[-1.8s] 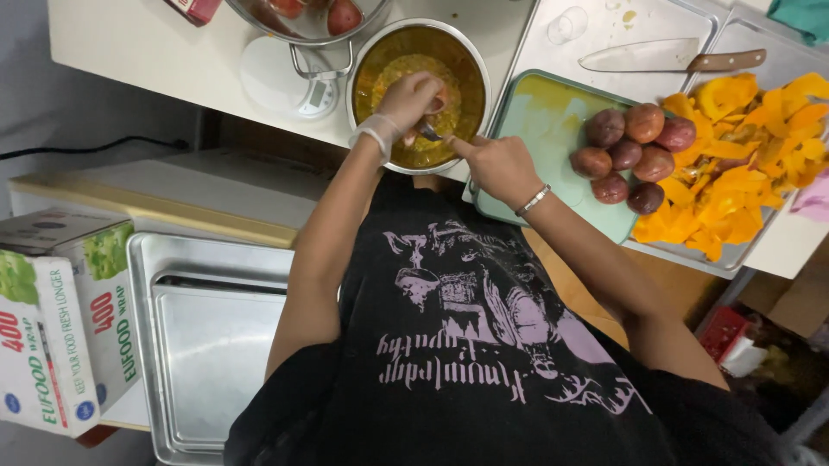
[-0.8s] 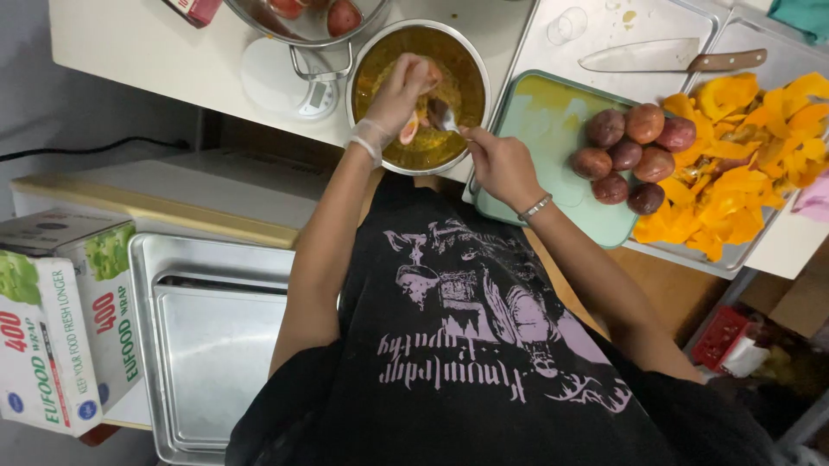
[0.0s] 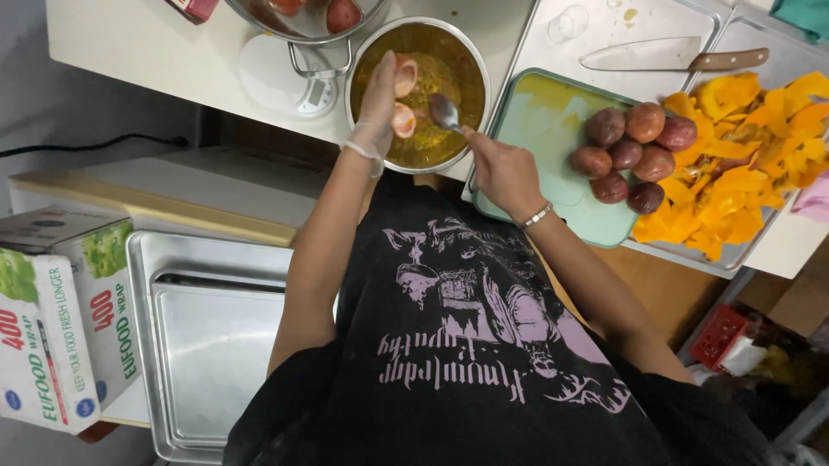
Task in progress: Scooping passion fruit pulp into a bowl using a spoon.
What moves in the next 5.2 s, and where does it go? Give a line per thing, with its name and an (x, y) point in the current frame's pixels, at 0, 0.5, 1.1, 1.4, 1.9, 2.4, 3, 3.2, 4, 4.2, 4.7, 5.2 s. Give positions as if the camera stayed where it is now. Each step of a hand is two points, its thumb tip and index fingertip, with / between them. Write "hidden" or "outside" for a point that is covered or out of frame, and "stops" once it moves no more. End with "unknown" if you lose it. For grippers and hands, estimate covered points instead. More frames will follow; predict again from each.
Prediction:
metal spoon: (455, 124) (462, 119) (446, 134) (447, 128) (471, 122) (464, 151) (450, 154) (454, 148) (474, 114) (467, 116) (456, 110) (456, 105)
halved reddish passion fruit: (404, 98) (404, 101) (403, 99) (401, 103) (365, 43) (316, 11) stops
reddish-brown passion fruit: (591, 162) (591, 162) (591, 162) (591, 162) (591, 162) (591, 162) (607, 151) (508, 109) (418, 112) (425, 112) (429, 96) (433, 106)
left hand: (390, 51)/(405, 56) (385, 58)/(416, 68) (382, 54)/(413, 67) (381, 62)/(414, 77) (364, 13)/(380, 12) (549, 87)/(550, 67) (600, 175)/(614, 138) (515, 122)/(523, 90) (426, 116)/(427, 88) (433, 117)/(434, 90) (426, 83)/(425, 64) (404, 76)/(434, 76)
right hand: (475, 153)/(461, 132) (484, 148)/(471, 131) (468, 155)/(457, 140) (478, 156)/(459, 134) (493, 148)/(482, 130) (465, 174)/(462, 163) (472, 184)/(471, 167) (496, 164)/(491, 152) (503, 134)/(492, 121) (491, 136)/(481, 125) (478, 137)/(470, 124) (479, 132)/(468, 114)

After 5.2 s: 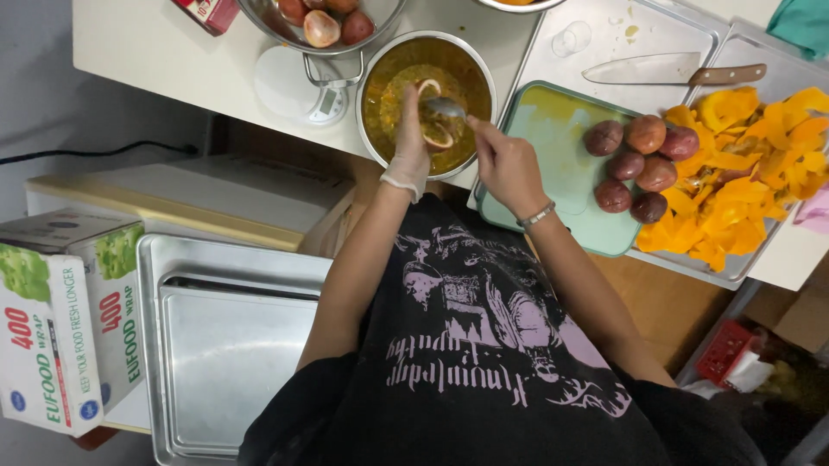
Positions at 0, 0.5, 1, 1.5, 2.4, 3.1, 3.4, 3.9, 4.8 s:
metal spoon: (455, 113) (448, 119) (447, 114) (444, 121) (461, 102) (444, 126) (445, 133) (442, 138) (432, 152)
left hand: (405, 85)/(434, 86) (408, 84)/(421, 76) (411, 75)/(425, 68) (426, 81)/(424, 67) (423, 81)/(438, 73) (406, 76)/(423, 58) (416, 71)/(432, 59) (426, 72)/(439, 63) (434, 73)/(435, 73)
right hand: (477, 139)/(466, 121) (471, 140)/(461, 127) (472, 132)/(462, 116) (460, 141)/(454, 138) (478, 132)/(469, 113) (467, 152)/(457, 137) (466, 155)/(456, 143) (463, 153)/(452, 143) (471, 168)/(454, 155)

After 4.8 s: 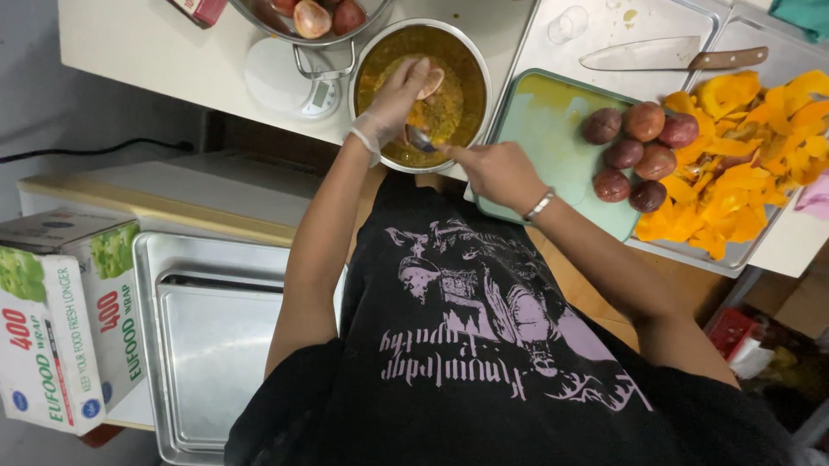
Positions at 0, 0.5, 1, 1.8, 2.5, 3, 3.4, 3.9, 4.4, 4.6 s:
metal spoon: (429, 145) (436, 133) (446, 123) (449, 117) (453, 118) (462, 121) (464, 129) (457, 141) (488, 131) (488, 117)
reddish-brown passion fruit: (424, 100) (423, 100) (421, 97) (426, 101) (397, 87) (389, 82) (340, 24) outside stops
dusky purple passion fruit: (601, 126) (601, 126) (601, 126) (601, 126) (601, 126) (601, 126) (601, 126) (605, 111) (490, 72) (425, 94)
left hand: (429, 64)/(431, 65) (421, 63)/(425, 62) (417, 62)/(430, 59) (421, 70)/(439, 62) (374, 47)/(404, 46) (357, 36)/(394, 36) outside (612, 135)/(608, 101) (515, 97)/(505, 60) (431, 92)/(425, 65)
right hand: (468, 161)/(451, 148) (459, 152)/(450, 140) (466, 145)/(456, 130) (466, 139)/(459, 128) (473, 145)/(462, 126) (488, 150)/(473, 129) (482, 152)/(472, 136) (470, 175)/(463, 146) (498, 161)/(496, 142) (500, 149)/(495, 131)

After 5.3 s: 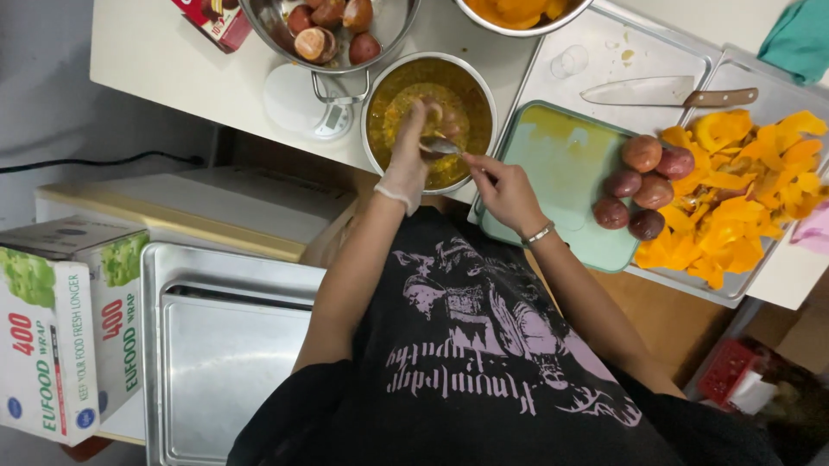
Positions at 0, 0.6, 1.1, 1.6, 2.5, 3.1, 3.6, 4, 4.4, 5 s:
metal spoon: (452, 150) (448, 135) (450, 125) (453, 122) (450, 139) (453, 146) (453, 142) (450, 152) (446, 148) (445, 158)
dusky purple passion fruit: (431, 129) (435, 137) (436, 133) (439, 128) (431, 123) (425, 117) (434, 114) stops
left hand: (426, 106)/(437, 110) (417, 103)/(435, 105) (423, 99)/(434, 100) (420, 95)/(434, 97) (420, 90)/(435, 87) (408, 88)/(429, 83) (418, 84)/(437, 83) (429, 84)/(443, 88) (430, 82)/(442, 82) (435, 81)/(447, 91)
right hand: (473, 171)/(466, 157) (467, 161)/(457, 146) (470, 160)/(462, 136) (471, 153)/(462, 134) (472, 163)/(464, 149) (478, 166)/(468, 150) (475, 166)/(464, 148) (480, 175)/(460, 152) (469, 174)/(456, 154) (466, 173)/(457, 165)

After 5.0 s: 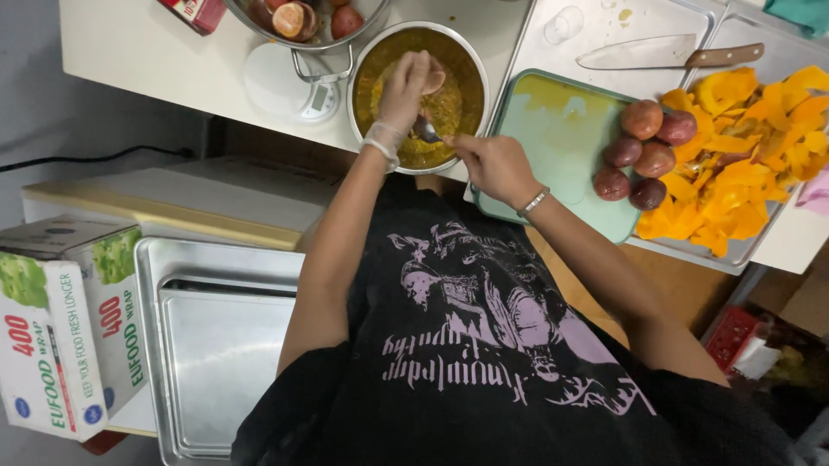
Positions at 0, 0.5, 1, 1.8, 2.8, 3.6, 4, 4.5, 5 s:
metal spoon: (435, 136) (436, 133) (444, 129) (438, 133) (448, 134) (444, 154) (448, 155) (475, 109) (465, 110)
dusky purple passion fruit: (427, 93) (426, 103) (422, 109) (417, 103) (398, 96) outside outside hidden hidden
small dark purple passion fruit: (623, 151) (623, 151) (623, 151) (623, 151) (623, 151) (638, 147) (613, 124) (434, 81) (431, 97)
left hand: (420, 54)/(434, 65) (430, 63)/(434, 74) (426, 71)/(426, 87) (401, 60)/(410, 70) (383, 42)/(405, 56) (627, 156)/(632, 142) (597, 125)/(597, 106) (414, 78)/(428, 64) (440, 101)/(437, 79)
right hand: (458, 151)/(448, 142) (471, 160)/(449, 143) (480, 161)/(457, 136) (472, 166)/(449, 140) (474, 156)/(461, 138) (453, 189)/(449, 155) (468, 183)/(467, 173) (497, 140)/(489, 126) (481, 133)/(473, 119)

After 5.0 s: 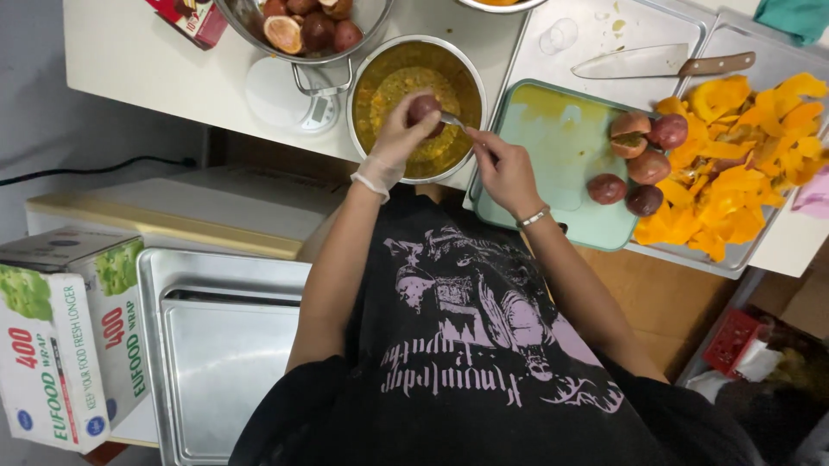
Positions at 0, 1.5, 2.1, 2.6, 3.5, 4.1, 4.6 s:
metal spoon: (460, 123) (440, 123) (436, 136) (432, 149) (430, 149) (435, 143) (453, 140)
small dark purple passion fruit: (425, 114) (421, 122) (419, 127) (421, 127) (416, 132) (415, 124) (400, 121)
left hand: (435, 113)/(432, 92) (414, 88)/(426, 90) (434, 99)/(436, 96) (442, 105)/(440, 98) (431, 101)/(429, 103) (424, 89)/(426, 95) (398, 86)/(406, 93)
right hand: (476, 146)/(468, 131) (460, 145)/(451, 131) (460, 151)/(446, 143) (458, 163)/(441, 149) (466, 173)/(447, 153) (459, 164)/(449, 152) (475, 165)/(463, 148)

